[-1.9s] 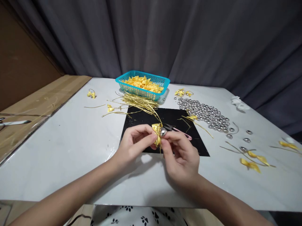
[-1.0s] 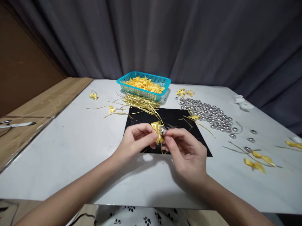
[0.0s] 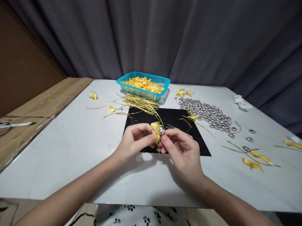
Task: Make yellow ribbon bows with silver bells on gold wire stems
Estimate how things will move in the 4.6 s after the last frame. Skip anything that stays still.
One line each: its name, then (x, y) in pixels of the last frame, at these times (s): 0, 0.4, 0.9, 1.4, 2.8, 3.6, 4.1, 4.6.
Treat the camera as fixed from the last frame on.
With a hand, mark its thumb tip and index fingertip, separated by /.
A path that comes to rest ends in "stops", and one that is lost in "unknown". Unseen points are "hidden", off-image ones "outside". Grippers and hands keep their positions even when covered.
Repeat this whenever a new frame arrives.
yellow ribbon bow with silver bell: (158, 131) (158, 131) (158, 132) (159, 133) (156, 135) (156, 136) (157, 135) (154, 137)
thin gold wire strand: (159, 149) (158, 149) (157, 149) (158, 149) (157, 147) (169, 135) (181, 132) (167, 148)
left hand: (160, 136)/(156, 140) (157, 134)/(156, 139) (159, 134)/(156, 141) (159, 135)/(156, 141) (159, 136)/(155, 142) (157, 139)/(153, 142) (158, 140)/(152, 142) (152, 136)/(150, 140)
right hand: (161, 137)/(160, 141) (161, 137)/(159, 141) (160, 140)/(157, 143) (161, 140)/(158, 142) (159, 133)/(158, 136) (188, 115)/(189, 118) (215, 110)/(223, 108) (171, 123)/(174, 127)

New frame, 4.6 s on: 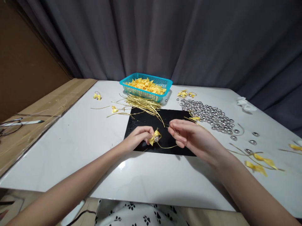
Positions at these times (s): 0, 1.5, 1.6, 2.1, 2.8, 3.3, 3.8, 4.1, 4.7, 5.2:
yellow ribbon bow with silver bell: (155, 137) (155, 130) (154, 128) (157, 129) (158, 130) (160, 130) (159, 129) (159, 130) stops
thin gold wire strand: (167, 148) (167, 138) (166, 136) (165, 142) (163, 144) (156, 148) (156, 147) (155, 148) (159, 149) (159, 147)
left hand: (153, 136)/(151, 140) (152, 126)/(152, 129) (151, 124)/(151, 128) (155, 124)/(153, 129) (156, 129)/(155, 132) (157, 130)/(157, 134) (157, 132)/(159, 130) (156, 130)/(158, 130) (159, 133)/(158, 133) (160, 133)/(159, 133)
right hand: (172, 124)/(174, 127) (181, 119)/(179, 113) (181, 117)/(177, 115) (172, 125)/(171, 126) (167, 126)/(166, 129) (157, 133)/(159, 136) (156, 133)/(159, 138) (155, 134)/(159, 138) (156, 135)/(159, 140) (160, 137)/(159, 142)

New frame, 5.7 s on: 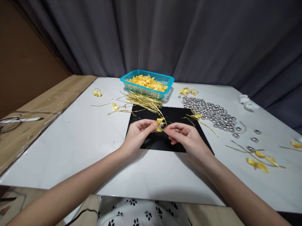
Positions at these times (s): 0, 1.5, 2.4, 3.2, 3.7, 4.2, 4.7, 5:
thin gold wire strand: (164, 131) (172, 131) (158, 134) (173, 121) (161, 138) (160, 140) (175, 129) (158, 144)
right hand: (165, 129)/(166, 131) (179, 122)/(181, 120) (166, 129)/(164, 131) (207, 100)/(209, 112) (162, 127)/(165, 134) (163, 126)/(167, 134) (213, 102)/(214, 109) (166, 128)/(168, 134)

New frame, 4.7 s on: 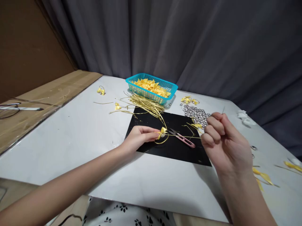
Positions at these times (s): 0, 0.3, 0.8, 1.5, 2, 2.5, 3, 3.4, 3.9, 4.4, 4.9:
thin gold wire strand: (177, 136) (159, 149) (159, 147) (161, 145) (161, 144) (160, 141) (160, 141) (161, 137) (160, 137) (163, 138) (169, 141)
right hand: (217, 114)/(218, 121) (170, 134)/(169, 140) (162, 135)/(163, 142) (162, 137)/(164, 143) (162, 137)/(162, 144) (162, 138)/(161, 143) (162, 138)/(162, 145) (164, 133)/(164, 139) (160, 137)/(162, 136) (173, 131)/(174, 133) (179, 128)/(180, 130)

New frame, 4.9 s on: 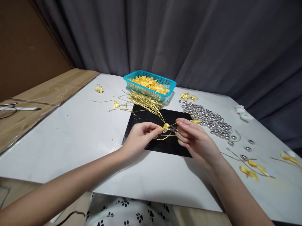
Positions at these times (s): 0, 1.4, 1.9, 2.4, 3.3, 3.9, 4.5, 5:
thin gold wire strand: (167, 136) (159, 142) (159, 142) (168, 144) (174, 147) (175, 140) (157, 137) (158, 137)
right hand: (177, 123)/(178, 125) (165, 138)/(163, 143) (165, 133)/(167, 142) (181, 121)/(182, 120) (188, 121)/(186, 122) (203, 114)/(201, 121) (160, 130)/(164, 137) (159, 131)/(165, 139)

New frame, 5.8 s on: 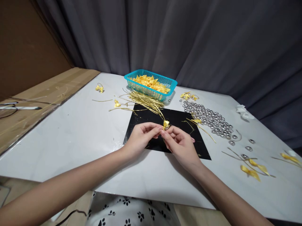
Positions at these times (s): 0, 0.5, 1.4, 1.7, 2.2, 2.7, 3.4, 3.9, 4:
yellow ribbon bow with silver bell: (166, 125) (162, 121) (164, 123) (164, 124) (169, 132) (167, 135) (163, 127) stops
thin gold wire strand: (161, 141) (161, 144) (168, 130) (170, 138) (173, 136) (166, 141) (165, 134) stops
left hand: (162, 128)/(163, 129) (160, 122)/(160, 125) (162, 124)/(162, 128) (162, 125)/(161, 129) (166, 134)/(165, 138) (165, 137)/(162, 144) (162, 127)/(161, 130) (161, 126)/(162, 127) (161, 126)/(161, 127)
right hand: (161, 131)/(167, 139) (162, 130)/(160, 127) (170, 129)/(171, 129) (186, 132)/(187, 134) (177, 124)/(177, 129) (166, 129)/(164, 136) (169, 137)/(170, 145) (170, 136)/(174, 143) (169, 139)/(174, 146)

